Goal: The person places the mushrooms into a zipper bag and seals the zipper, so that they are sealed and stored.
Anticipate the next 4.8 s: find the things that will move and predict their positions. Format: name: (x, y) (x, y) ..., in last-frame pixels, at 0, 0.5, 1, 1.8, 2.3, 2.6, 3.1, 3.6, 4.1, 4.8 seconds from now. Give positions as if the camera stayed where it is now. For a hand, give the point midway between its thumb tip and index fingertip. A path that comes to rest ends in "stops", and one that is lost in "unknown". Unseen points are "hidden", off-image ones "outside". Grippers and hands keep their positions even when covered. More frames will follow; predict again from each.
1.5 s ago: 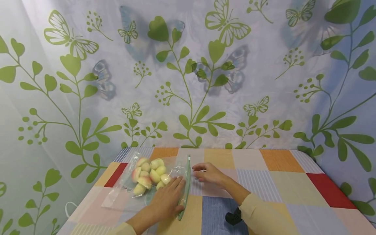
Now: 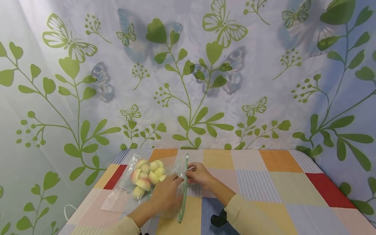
left hand: (184, 187) (181, 161) (180, 151) (182, 157) stops
right hand: (187, 172) (188, 172) (188, 173) (188, 173) (188, 173) (187, 173) (187, 165) (187, 158) (187, 161) (187, 163)

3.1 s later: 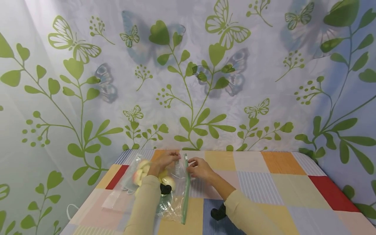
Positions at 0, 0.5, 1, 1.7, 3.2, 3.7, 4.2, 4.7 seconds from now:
right hand: (189, 166) (189, 159) (189, 162) (189, 164) (190, 171) (190, 173) stops

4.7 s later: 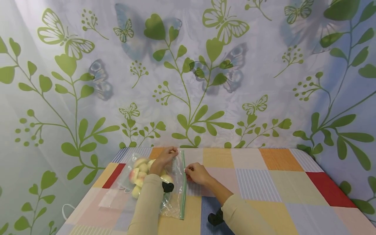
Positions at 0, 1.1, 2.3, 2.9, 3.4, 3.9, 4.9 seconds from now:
right hand: (187, 173) (187, 176) (187, 179) (187, 179) (187, 183) (187, 185) (186, 189)

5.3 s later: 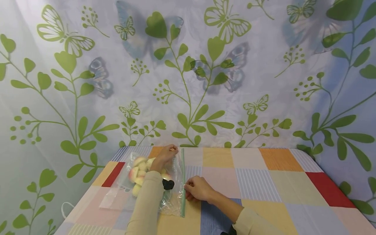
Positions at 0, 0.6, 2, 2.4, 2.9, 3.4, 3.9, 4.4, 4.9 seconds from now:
right hand: (187, 191) (187, 193) (186, 199) (186, 200) (186, 203) (186, 207) (185, 210) (186, 213) (186, 215)

